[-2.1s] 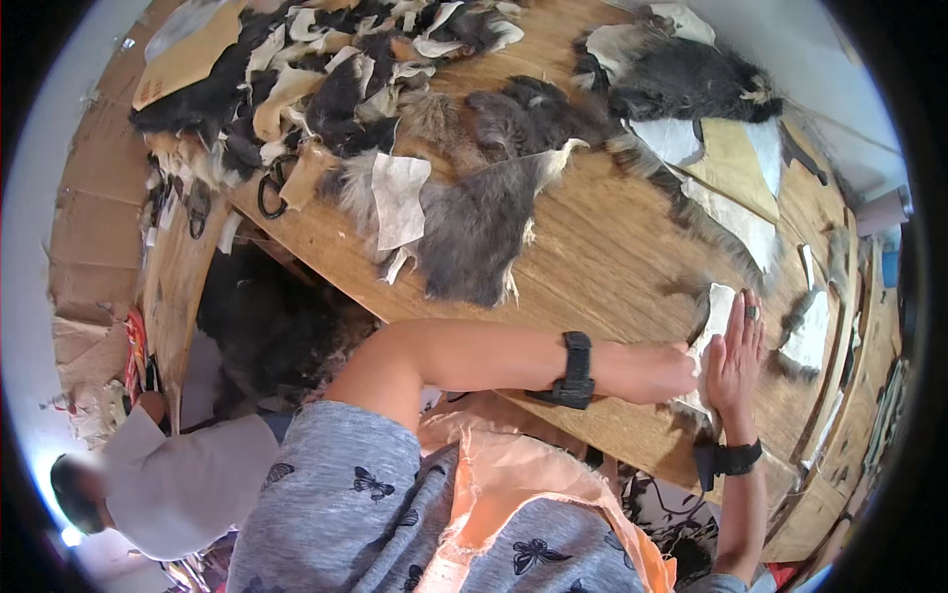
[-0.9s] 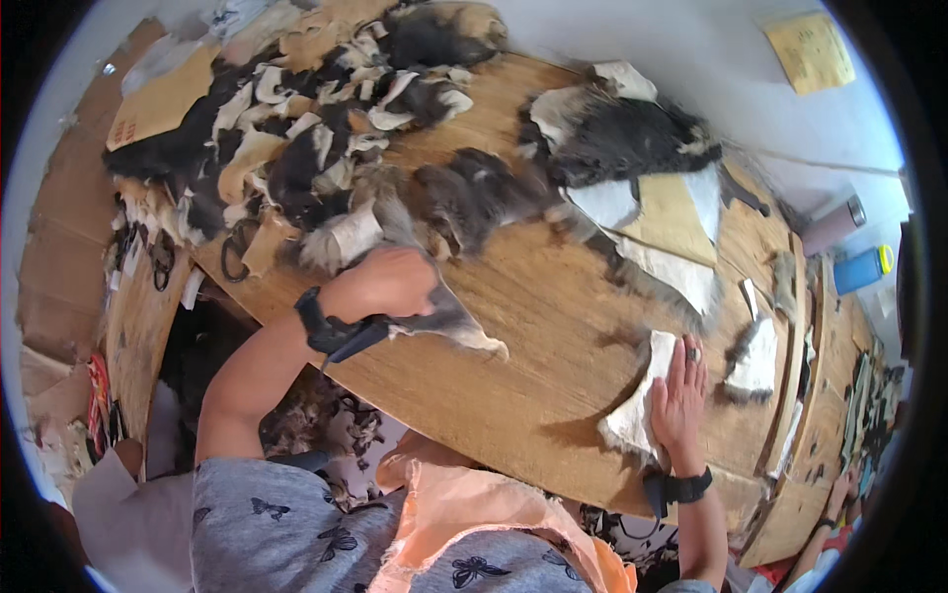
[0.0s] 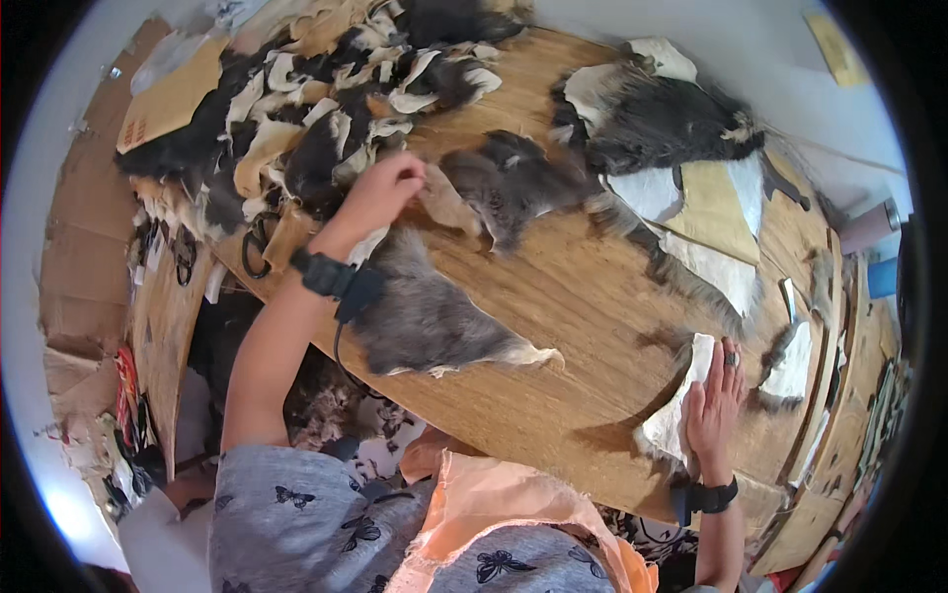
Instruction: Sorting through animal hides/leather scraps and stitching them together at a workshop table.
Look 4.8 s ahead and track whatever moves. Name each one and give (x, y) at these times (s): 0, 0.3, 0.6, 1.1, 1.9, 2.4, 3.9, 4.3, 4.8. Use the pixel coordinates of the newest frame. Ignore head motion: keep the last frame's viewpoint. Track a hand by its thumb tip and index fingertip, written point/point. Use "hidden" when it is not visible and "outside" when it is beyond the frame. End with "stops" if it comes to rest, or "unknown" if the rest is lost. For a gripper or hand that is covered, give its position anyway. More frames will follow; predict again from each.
long white-backed fur strip: (441, 197) (504, 234) (571, 283) (583, 289) stops
broad white-backed brown fur piece: (674, 412) (674, 412) (699, 411) (708, 414) (697, 404) (687, 404) (687, 404) (687, 404) (726, 393)
steel fur knife: (787, 298) (787, 298) (787, 298) (787, 298) (787, 298) (787, 298) (791, 430) (741, 453) (718, 455)
small white-backed grey fur piece: (787, 365) (787, 365) (787, 365) (787, 365) (787, 365) (807, 384) (809, 410) stops
left hand: (419, 188)/(424, 179) (476, 208)/(485, 202) (564, 269)/(570, 269) (677, 420)/(706, 364) (667, 426)/(705, 371) (665, 422)/(701, 376) (669, 414)/(667, 406) (660, 430)/(681, 426) (657, 434)/(667, 435)
right hand: (699, 384)/(722, 345) (692, 385)/(717, 347) (701, 372)/(722, 339) (733, 340)/(735, 337) (733, 351)/(739, 352) (775, 405)/(790, 390) (783, 419)/(779, 417) (731, 430)/(726, 414) (703, 429)/(705, 419)

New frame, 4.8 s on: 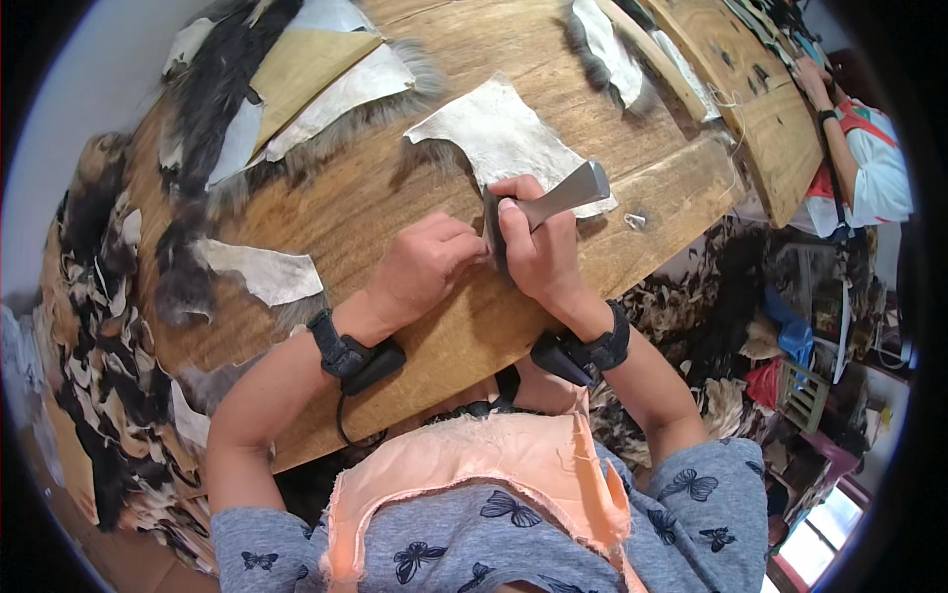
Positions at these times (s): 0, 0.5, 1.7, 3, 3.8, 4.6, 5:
broad white-backed brown fur piece: (504, 145) (513, 151) (495, 129) (504, 127) (483, 120) (554, 162) (564, 154)
steel fur knife: (541, 209) (539, 230) (544, 163) (540, 156) (527, 135) (515, 101) (512, 106)
left hand: (474, 260)/(482, 251) (478, 246)/(481, 238) (473, 176)/(479, 184) (466, 171)/(466, 177) (461, 172)/(459, 198) (455, 133)/(461, 157) (450, 114)/(451, 137)
right hand: (507, 204)/(499, 194) (508, 233)/(504, 222) (518, 159)/(502, 160) (508, 171)/(495, 181) (502, 138)/(489, 147) (489, 116)/(482, 121) (481, 114)/(479, 117)

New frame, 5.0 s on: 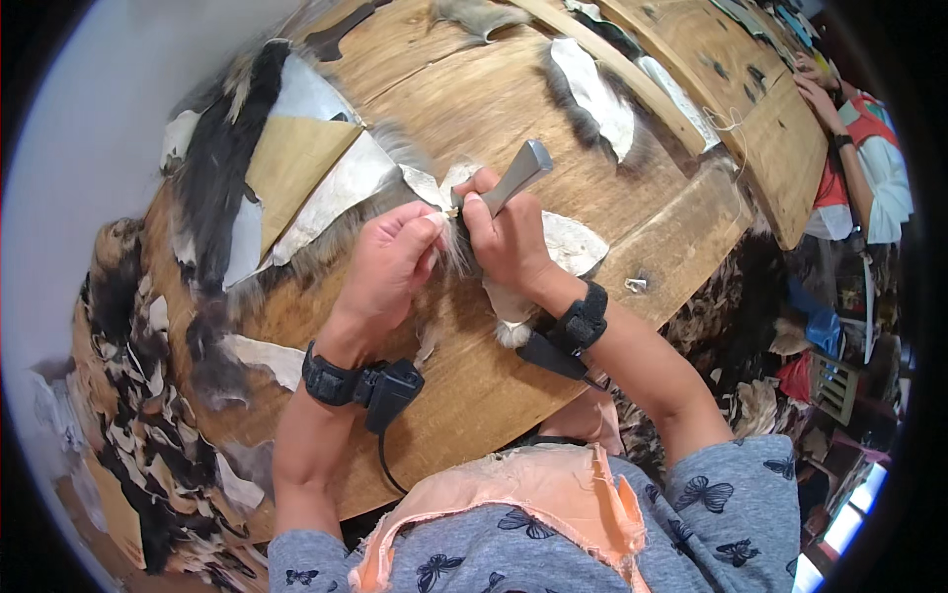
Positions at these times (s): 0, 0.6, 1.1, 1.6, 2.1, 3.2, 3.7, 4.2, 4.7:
broad white-backed brown fur piece: (551, 249) (571, 245) (517, 271) (517, 271) (481, 232) (361, 303) (407, 264) (374, 317) (412, 291)
steel fur knife: (498, 193) (497, 176) (529, 166) (570, 132) (568, 146) (574, 165) stops
curved fur offcut: (430, 200) (432, 181) (427, 296) (599, 411) hidden hidden hidden hidden hidden
left hand: (435, 215)/(439, 239) (425, 219)/(428, 250) (379, 303)/(369, 290) (513, 355)/(524, 335) (453, 251)/(450, 233) (367, 364)/(373, 354) (370, 310)/(356, 304) (284, 284)/(293, 275) (179, 485)/(184, 477)
right hand: (470, 198)/(469, 199) (465, 182)/(454, 177) (506, 143)/(478, 160) (562, 145)/(561, 120) (567, 156)/(561, 127) (440, 306)/(399, 288) (500, 264)/(460, 230) (478, 242)/(481, 238) (493, 166)/(506, 145)

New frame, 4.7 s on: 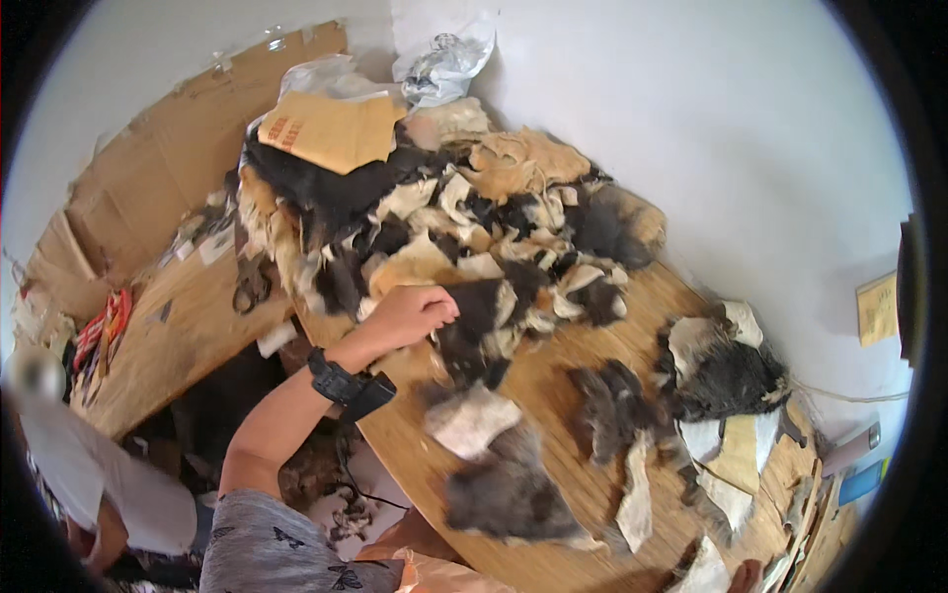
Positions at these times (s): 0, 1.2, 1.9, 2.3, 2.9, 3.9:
large tan hide: (521, 162) (542, 172) (569, 161) (593, 233) (566, 229) (566, 229)
rounded grey and cream fur piece: hidden hidden (503, 142) (503, 142) (528, 139) (564, 212)
left hand: (449, 308)/(452, 314) (504, 161)/(505, 149) (544, 167)/(555, 168) (570, 254)/(575, 249) (520, 145)/(518, 135) (630, 227)/(624, 207)
right hand: (733, 567)/(739, 566) (586, 462)/(620, 442) (583, 463)/(616, 443) (584, 461)/(617, 439) (585, 470)/(620, 444) (593, 469)/(618, 442)

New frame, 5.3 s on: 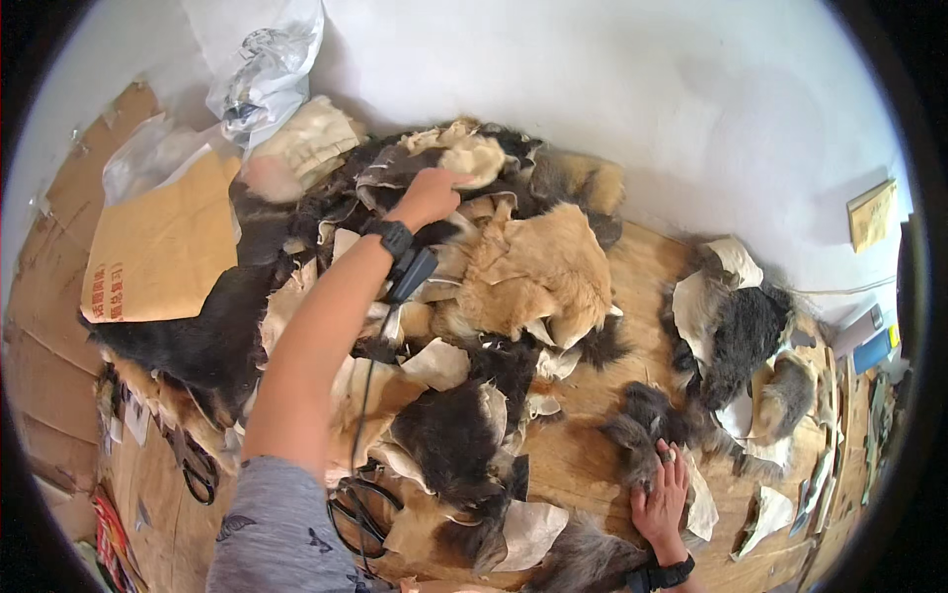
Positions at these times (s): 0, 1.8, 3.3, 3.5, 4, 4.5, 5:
dark fur piece with cream edges: (468, 157) (506, 230) stops
beige hide scrap: (289, 301) (289, 301) (352, 308) (406, 351) (401, 352) (401, 352) hidden
bunch of dark and cream fur scraps: hidden hidden hidden (301, 254) (301, 254) (385, 270) (411, 330)
left hand: (451, 199)/(465, 181) (449, 273)/(460, 260) (316, 338)/(315, 306) (348, 391)/(360, 368) (330, 254)/(311, 212) (379, 290)/(407, 275) (327, 266)/(327, 237)
right hand: (639, 491)/(655, 455) (646, 477)/(662, 451) (659, 471)/(673, 443) (657, 471)/(670, 442) (649, 477)/(668, 441) stops

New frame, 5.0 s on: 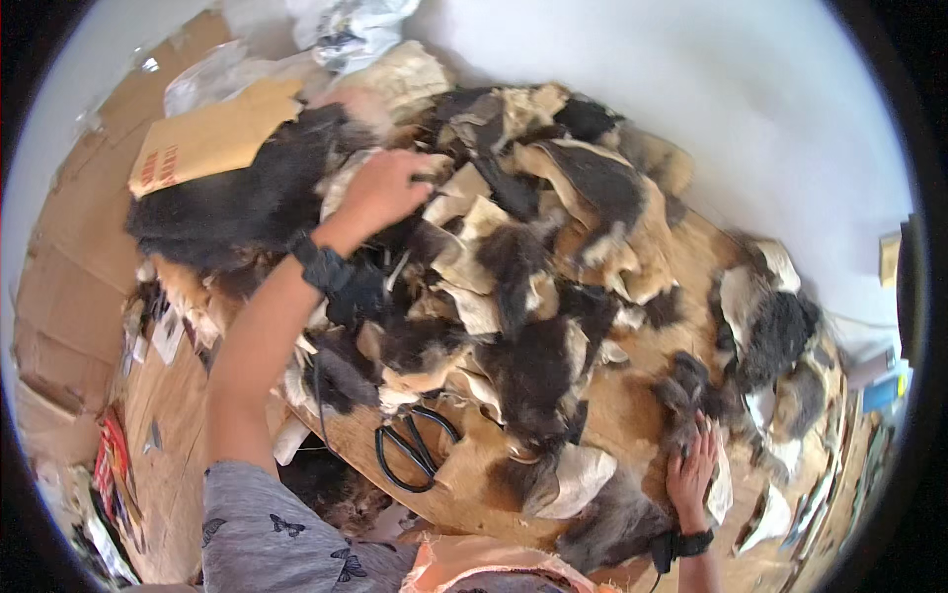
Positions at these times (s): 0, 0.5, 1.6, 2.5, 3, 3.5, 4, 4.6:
long white-backed fur strip: (720, 482) (720, 482) (720, 482) (720, 482) (720, 482) (720, 482) (720, 482) (700, 441)
reddish-brown fur piece: (415, 170) (391, 163) (402, 206) (497, 207) (497, 207) (497, 207) (497, 207) hidden
dark olive-brown fur scrap: hidden hidden hidden (296, 281) (303, 196) hidden hidden hidden
left hand: (429, 192)/(431, 165) (354, 161)/(358, 149) (375, 184)/(357, 155) (271, 315)/(272, 317) (282, 220)/(283, 213) (377, 337)/(371, 317) (679, 531)/(684, 519) (683, 487)/(690, 451)
right hand: (678, 454)/(695, 422) (677, 455)/(694, 421) (680, 451)/(696, 422) (693, 435)/(710, 412) (696, 435)/(712, 411) (681, 458)/(706, 426) (748, 541)/(751, 533) (783, 543)/(785, 536)

